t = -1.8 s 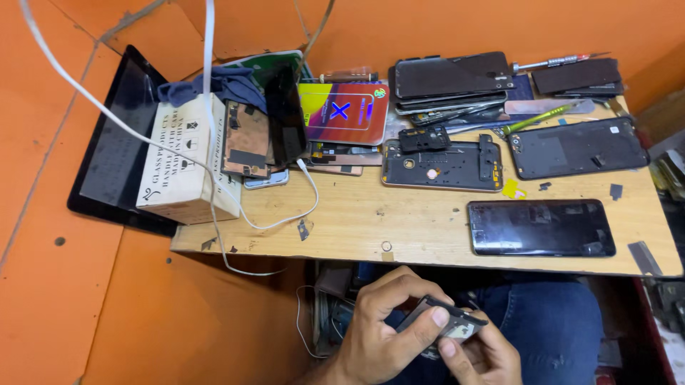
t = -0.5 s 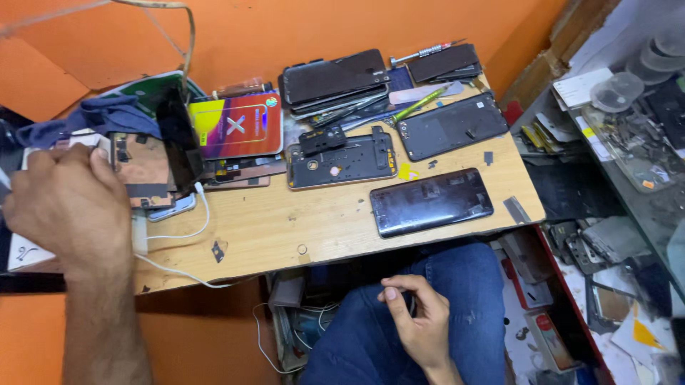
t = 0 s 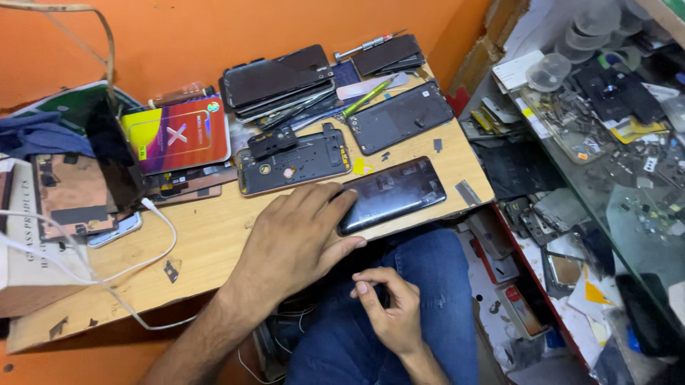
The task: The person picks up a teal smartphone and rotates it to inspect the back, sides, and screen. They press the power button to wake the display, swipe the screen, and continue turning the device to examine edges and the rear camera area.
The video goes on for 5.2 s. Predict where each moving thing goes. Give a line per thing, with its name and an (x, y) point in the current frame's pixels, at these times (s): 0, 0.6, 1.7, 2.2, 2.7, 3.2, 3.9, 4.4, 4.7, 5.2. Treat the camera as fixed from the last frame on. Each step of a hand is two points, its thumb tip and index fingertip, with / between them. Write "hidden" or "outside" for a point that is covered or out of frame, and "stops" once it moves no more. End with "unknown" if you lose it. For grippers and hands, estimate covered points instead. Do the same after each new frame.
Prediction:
teal smartphone: (390, 195) (381, 168) (392, 169) (399, 171) (398, 173) (402, 174) (403, 171) (415, 171) (424, 199) (413, 225)
left hand: (351, 242)/(340, 193) (347, 177)/(335, 178) (345, 181)/(339, 172) (348, 182)/(343, 171) (343, 184)/(341, 174) (342, 179)/(342, 173) (345, 181)/(340, 174) (356, 179)/(343, 164) (360, 181)/(347, 165) (365, 187)/(353, 179)
right hand: (358, 283)/(358, 276) (422, 252)/(418, 243) (418, 188)/(409, 138) (421, 195)/(413, 143) (420, 203)/(388, 145) (423, 207)/(409, 146) (431, 206)/(415, 141) (409, 209)/(436, 151) (373, 203)/(428, 158) (381, 213)/(384, 175)

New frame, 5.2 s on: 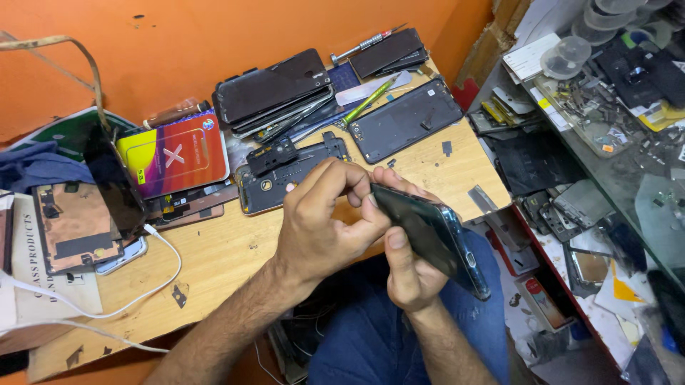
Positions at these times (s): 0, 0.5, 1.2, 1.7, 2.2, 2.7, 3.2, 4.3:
teal smartphone: (428, 235) (451, 215) (438, 244) (417, 264) (426, 275) (400, 303) (320, 358) (346, 274)
small piece of clear tape: hidden hidden hidden hidden (372, 235) (350, 256) (234, 167) hidden
left hand: (374, 200)/(360, 193) (360, 188)/(351, 178) (380, 213)/(370, 207) (351, 218)/(345, 215) (367, 238)/(364, 226) (332, 252)/(329, 243) (207, 167)/(206, 163) (308, 270)/(320, 261)
right hand: (392, 229)/(394, 188) (418, 215)/(438, 169) (399, 230)/(410, 203) (377, 262)/(393, 246) (386, 264)/(399, 254) (373, 300)/(366, 296) (299, 366)/(282, 384) (391, 222)/(376, 179)

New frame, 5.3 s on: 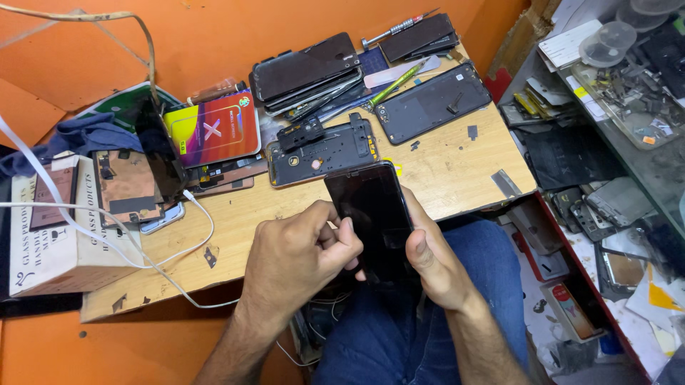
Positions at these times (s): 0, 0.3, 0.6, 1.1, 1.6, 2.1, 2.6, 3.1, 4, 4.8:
teal smartphone: (375, 225) (377, 226) (384, 221) (375, 218) (387, 222) (391, 218) (380, 221) (385, 222) stops
left hand: (352, 228)/(336, 233) (340, 221)/(339, 218) (356, 224)/(345, 209) (357, 213)/(342, 209) (342, 222)/(329, 205) (349, 211)/(334, 214) (356, 193)/(364, 185) (359, 201)/(367, 185) (363, 211)/(373, 186) (364, 207)/(374, 187)
right hand: (423, 235)/(372, 185) (444, 218)/(372, 183) (451, 218)/(387, 177) (417, 257)/(385, 178) (463, 221)/(382, 180) (469, 212)/(394, 173) (436, 245)/(389, 182) (445, 248)/(394, 181) (454, 238)/(397, 177) (450, 241)/(396, 177)

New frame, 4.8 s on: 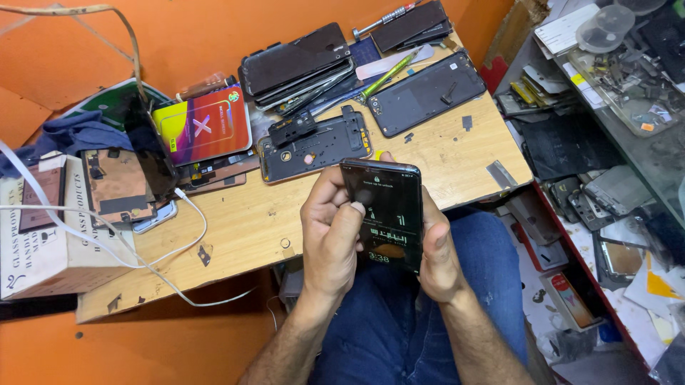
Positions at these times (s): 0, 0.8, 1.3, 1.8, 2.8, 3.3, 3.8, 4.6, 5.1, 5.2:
teal smartphone: (384, 216) (385, 217) (398, 211) (417, 202) (440, 190) (443, 214) (456, 218) (455, 216) (455, 218) (459, 214)
left hand: (357, 201)/(367, 181) (358, 207)/(366, 183) (372, 210)/(354, 194) (347, 224)/(346, 219) (369, 249)/(365, 234) (379, 235)/(370, 236) (377, 241)/(371, 238) (384, 239)/(370, 236) (381, 239)/(369, 234) (374, 232)/(369, 228)
right hand: (444, 234)/(390, 170) (447, 233)/(387, 171) (445, 242)/(407, 166) (494, 197)/(406, 167) (438, 194)/(410, 166) (424, 231)/(406, 191) (435, 241)/(411, 198) (440, 235)/(413, 197) (439, 238)/(410, 200) (444, 234)/(419, 194)

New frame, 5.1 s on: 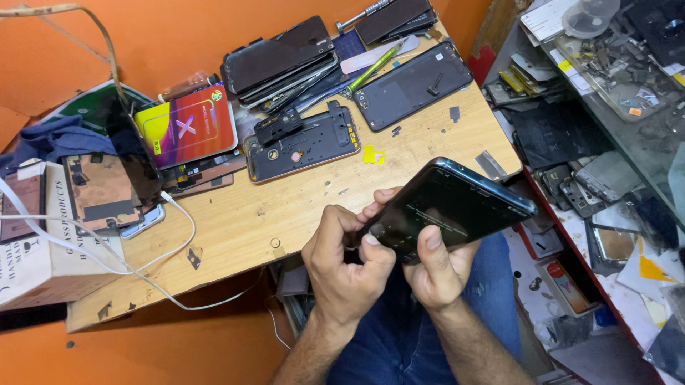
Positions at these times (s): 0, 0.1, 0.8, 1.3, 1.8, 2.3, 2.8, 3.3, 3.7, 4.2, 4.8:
teal smartphone: (444, 211) (448, 207) (469, 234) (421, 238) (389, 288) (390, 299) (405, 289) (404, 286) (397, 288) (399, 288) (416, 306)
small piece of clear tape: hidden hidden hidden hidden hidden hidden (333, 247) (334, 243) (330, 236) (325, 231) (277, 205)
left hand: (371, 235)/(359, 230) (364, 228)/(359, 224) (380, 222)/(369, 218) (331, 208)/(318, 209) (317, 230)/(288, 228) (292, 239)/(276, 241) (327, 258)/(318, 243) (325, 240)/(312, 229) (317, 229)/(305, 223) (304, 227)/(306, 223) (251, 204)/(274, 192)
right hand: (428, 231)/(399, 193) (433, 227)/(408, 188) (419, 240)/(416, 192) (373, 241)/(370, 208) (367, 305)/(353, 288) (373, 338)/(353, 321) (383, 322)/(373, 307) (377, 322)/(367, 306) (377, 330)/(367, 315) (387, 333)/(374, 321) (434, 351)/(410, 351)

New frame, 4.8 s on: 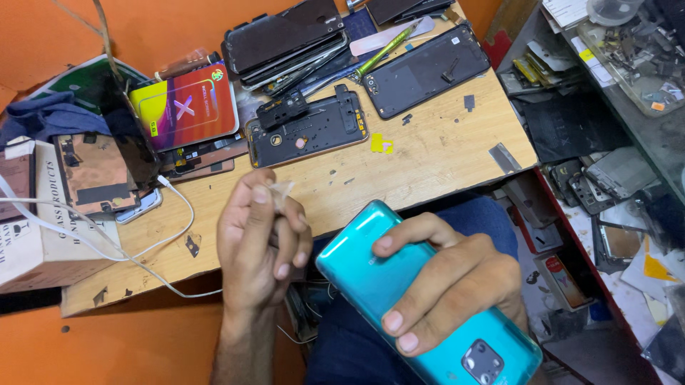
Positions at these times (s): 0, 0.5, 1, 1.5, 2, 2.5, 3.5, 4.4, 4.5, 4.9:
teal smartphone: (426, 304) (468, 191) (453, 182) (450, 234) (450, 242) (450, 241) (468, 214) stops
left hand: (253, 191)/(277, 179) (280, 218)/(293, 230) (356, 217)/(360, 209) (351, 194)/(354, 199) (352, 196)/(353, 203) (354, 200)/(350, 205) (381, 246)/(375, 218) (379, 246)/(379, 222) (378, 245)/(378, 223) (376, 245)/(378, 230)
right hand: (445, 351)/(418, 348) (480, 189)/(467, 159) (472, 170)/(451, 136) (434, 248)/(434, 205) (424, 254)/(431, 219) (427, 253)/(433, 216) (467, 234)/(439, 177) (475, 231)/(439, 179) (477, 230)/(441, 178) (482, 231)/(443, 177)

